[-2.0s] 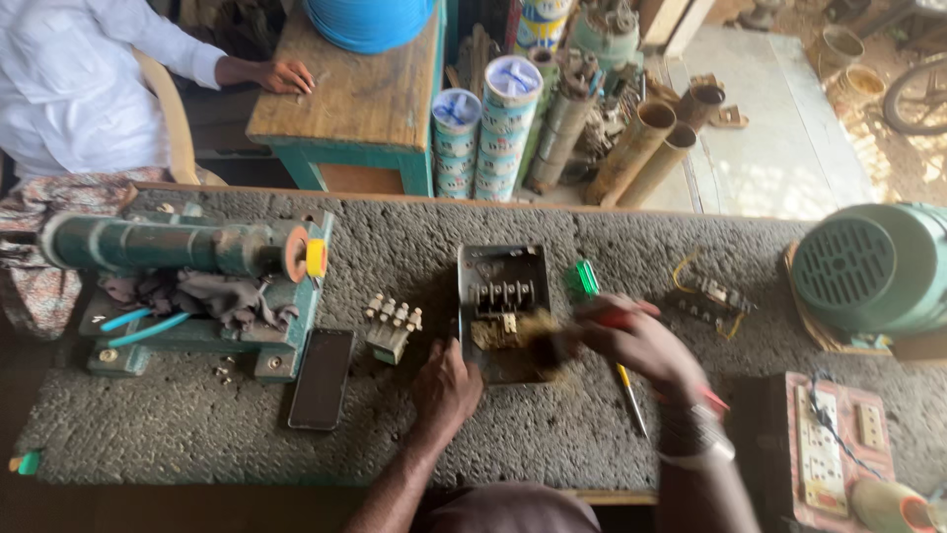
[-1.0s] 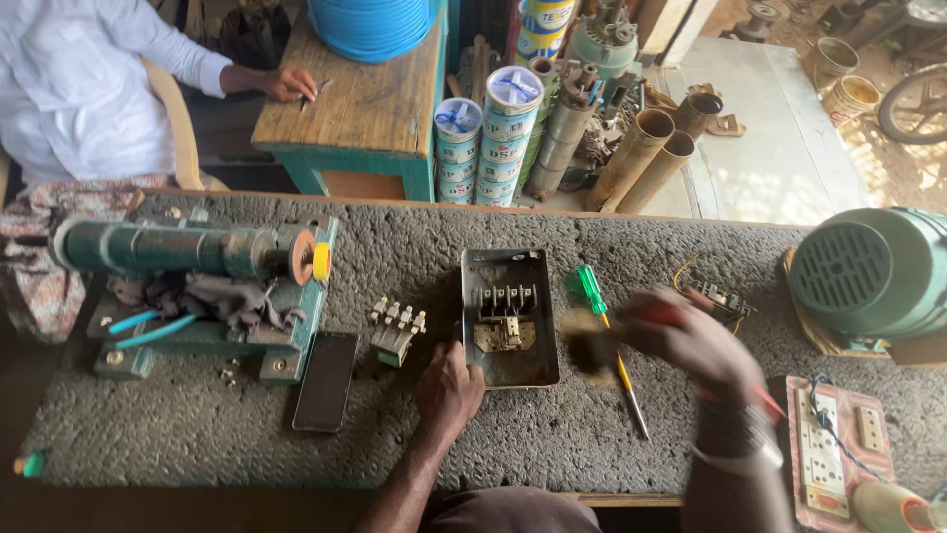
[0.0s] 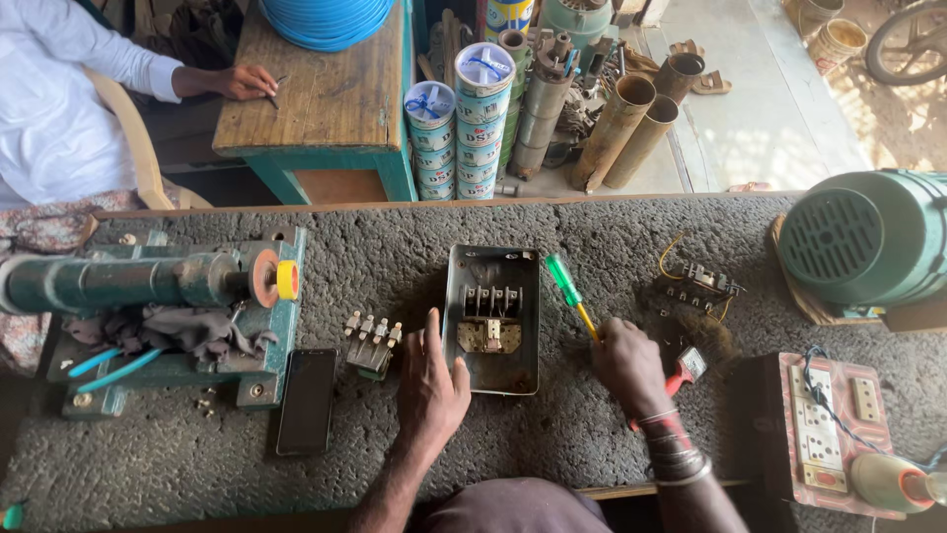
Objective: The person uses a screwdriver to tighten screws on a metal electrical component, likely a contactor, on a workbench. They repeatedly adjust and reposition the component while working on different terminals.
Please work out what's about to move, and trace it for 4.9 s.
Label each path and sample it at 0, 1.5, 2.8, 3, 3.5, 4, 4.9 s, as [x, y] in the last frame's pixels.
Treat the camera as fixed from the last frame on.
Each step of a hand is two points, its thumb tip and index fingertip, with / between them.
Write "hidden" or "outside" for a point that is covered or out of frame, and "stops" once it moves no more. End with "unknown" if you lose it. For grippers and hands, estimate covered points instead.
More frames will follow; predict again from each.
green-handled screwdriver with yellow shaft: [589, 326] [562, 398] [574, 393] [572, 396] [555, 415] [531, 413] [585, 308]
right hand: [592, 336]/[603, 338] [532, 371]/[538, 371] [543, 373]/[548, 367] [539, 379]/[543, 371] [537, 389]/[537, 382] [522, 391]/[514, 372] [555, 328]/[556, 319]

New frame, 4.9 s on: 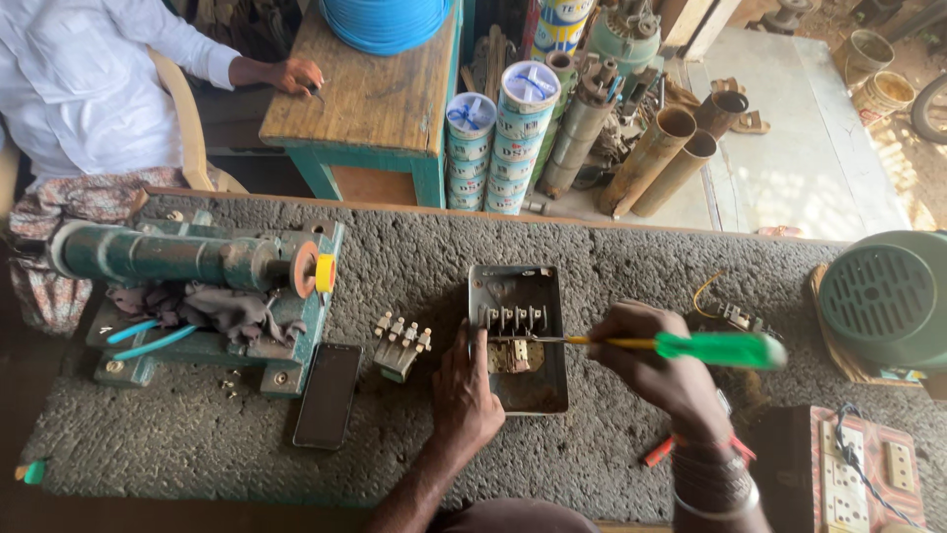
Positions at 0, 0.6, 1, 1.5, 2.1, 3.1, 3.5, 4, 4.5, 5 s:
green-handled screwdriver with yellow shaft: [644, 343] [619, 440] [603, 434] [603, 426] [687, 443] [727, 415] [716, 412] [732, 419] [593, 438] [568, 441]
left hand: [479, 392]/[473, 327] [548, 392]/[517, 338] [556, 395]/[522, 342] [549, 382]/[514, 359] [556, 381]/[547, 378] [462, 365]/[435, 387] [398, 437]/[387, 460] [369, 463]/[338, 444] [562, 418]/[527, 333] [550, 398]/[502, 334]
right hand: [592, 354]/[594, 344] [582, 404]/[588, 401] [570, 399]/[576, 394] [568, 394]/[574, 391] [651, 410]/[661, 403] [705, 412]/[698, 403] [695, 414]/[673, 401] [675, 403]/[671, 385] [562, 410]/[566, 389] [550, 417]/[546, 386]

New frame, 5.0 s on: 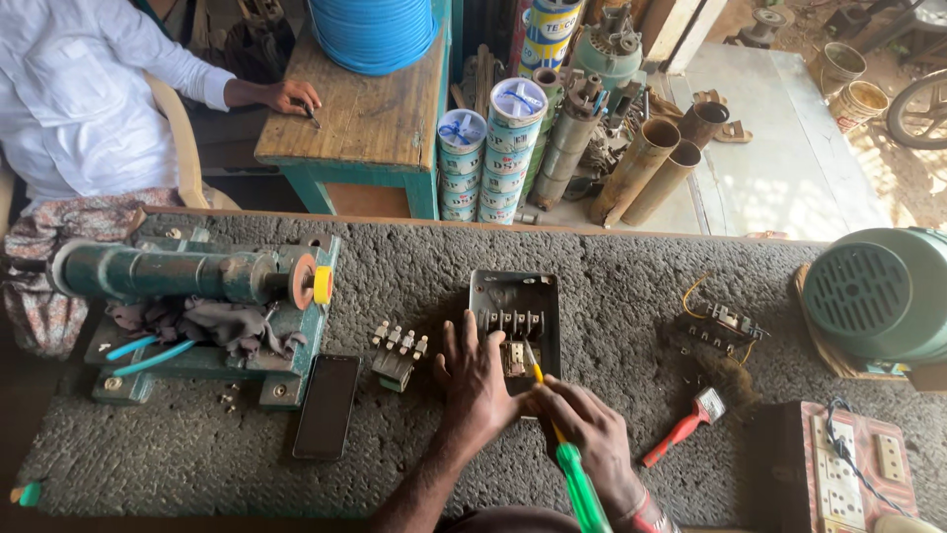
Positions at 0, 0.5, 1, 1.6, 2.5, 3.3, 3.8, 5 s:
green-handled screwdriver with yellow shaft: [561, 437] [540, 417] [576, 380] [550, 431] [598, 333] [545, 412] [599, 412] [585, 424]
left hand: [543, 398]/[494, 337] [523, 371]/[497, 341] [540, 392]/[497, 361] [516, 388]/[491, 358] [538, 398]/[490, 344] [536, 374]/[508, 338] [542, 385]/[500, 342] [509, 363]/[507, 351]
right hand: [542, 414]/[537, 383] [535, 398]/[521, 361] [548, 373]/[541, 361] [538, 398]/[522, 377] [559, 344]/[551, 338] [536, 393]/[519, 368] [562, 384]/[561, 372] [550, 391]/[557, 376]

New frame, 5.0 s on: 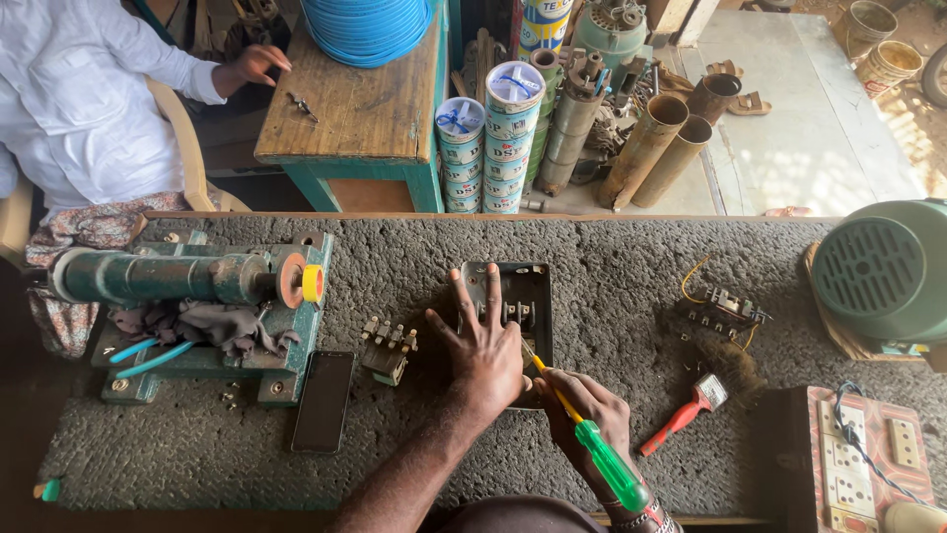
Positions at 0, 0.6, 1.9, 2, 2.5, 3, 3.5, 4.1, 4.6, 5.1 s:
green-handled screwdriver with yellow shaft: [576, 417] [568, 404] [594, 421] [589, 418] [593, 415] [585, 410] [579, 410] [605, 417] [638, 417] [676, 434]
left hand: [504, 357]/[502, 345] [502, 361]/[500, 356] [514, 368]/[503, 344] [518, 362]/[503, 342] [518, 358]/[505, 346] [519, 360]/[507, 351] [523, 367]/[507, 354] [530, 362]/[507, 353] [518, 341]/[513, 336] [515, 355]/[517, 359]
right hand: [540, 385]/[547, 370] [534, 381]/[543, 368] [551, 386]/[560, 374] [549, 385]/[556, 371] [554, 386]/[561, 370] [554, 380]/[559, 369] [545, 381]/[553, 368] [566, 385]/[574, 378] [606, 393]/[600, 383] [660, 417]/[644, 405]

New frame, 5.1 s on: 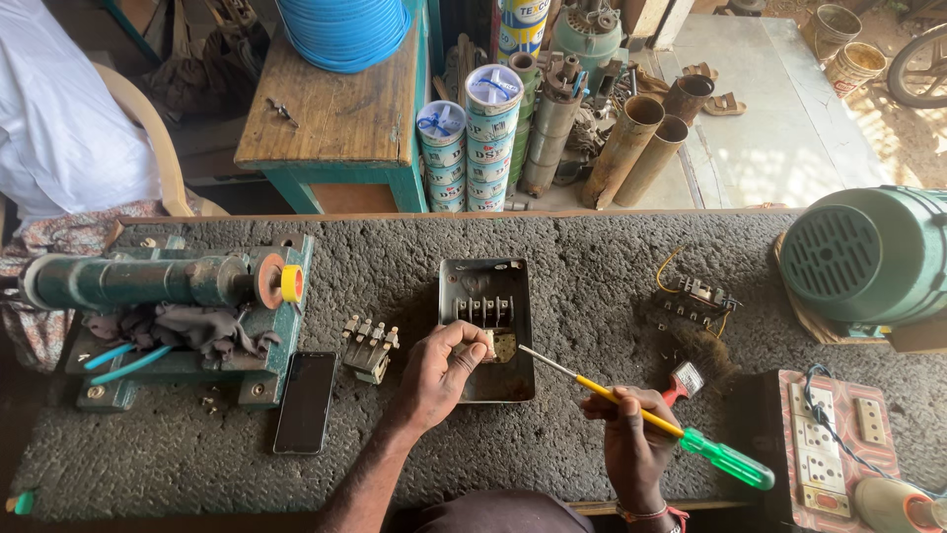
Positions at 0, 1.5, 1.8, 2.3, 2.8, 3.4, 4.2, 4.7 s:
green-handled screwdriver with yellow shaft: [648, 417] [609, 341] [613, 331] [557, 356] [569, 361] [583, 368] [584, 391] [624, 366]
open metal switch box with terminals: [485, 330] [490, 336] [495, 328] [505, 333] [510, 345] [519, 351] [520, 381] [518, 382]
right hand: [632, 402]/[617, 391] [592, 340]/[619, 332] [605, 327]/[613, 327] [530, 367]/[541, 336] [548, 379]/[557, 357] [556, 379]/[570, 382] [558, 405]/[562, 410] [650, 382]/[611, 359]

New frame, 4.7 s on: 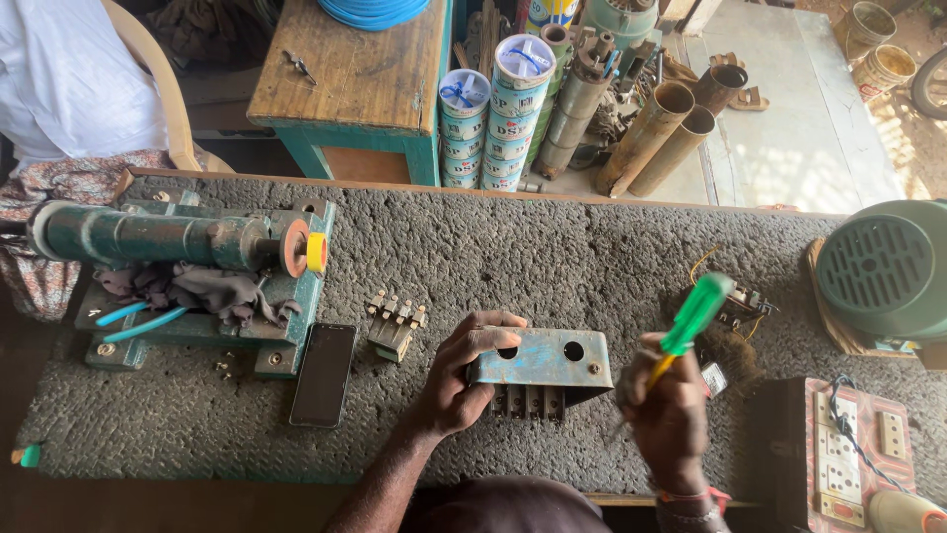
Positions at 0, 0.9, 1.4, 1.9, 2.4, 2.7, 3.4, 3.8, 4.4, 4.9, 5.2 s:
green-handled screwdriver with yellow shaft: [663, 363] [732, 289] [631, 307] [638, 307] [659, 293] [656, 302] [642, 338] [637, 320] [646, 314] [619, 315] [639, 290]
open metal switch box with terminals: [539, 370] [539, 364] [541, 361] [543, 361] [543, 359] [544, 359] [556, 375] [553, 371] [555, 366] [560, 366] [552, 361]
left hand: [488, 372]/[515, 343] [496, 360]/[511, 344] [495, 356]/[513, 338] [495, 356]/[513, 338] [497, 355]/[515, 337] [496, 355]/[514, 338] [558, 361]/[565, 339] [574, 347]/[574, 335] [562, 329]/[569, 322] [569, 331]/[590, 313] [578, 329]/[604, 306]
right hand: [692, 381]/[647, 354] [805, 303]/[721, 271] [672, 298]/[633, 271] [682, 298]/[641, 276] [686, 285]/[658, 269] [662, 287]/[656, 284] [634, 327]/[713, 269] [636, 308]/[712, 257] [790, 270]/[715, 268] [758, 284]/[676, 278] [831, 234]/[685, 251]

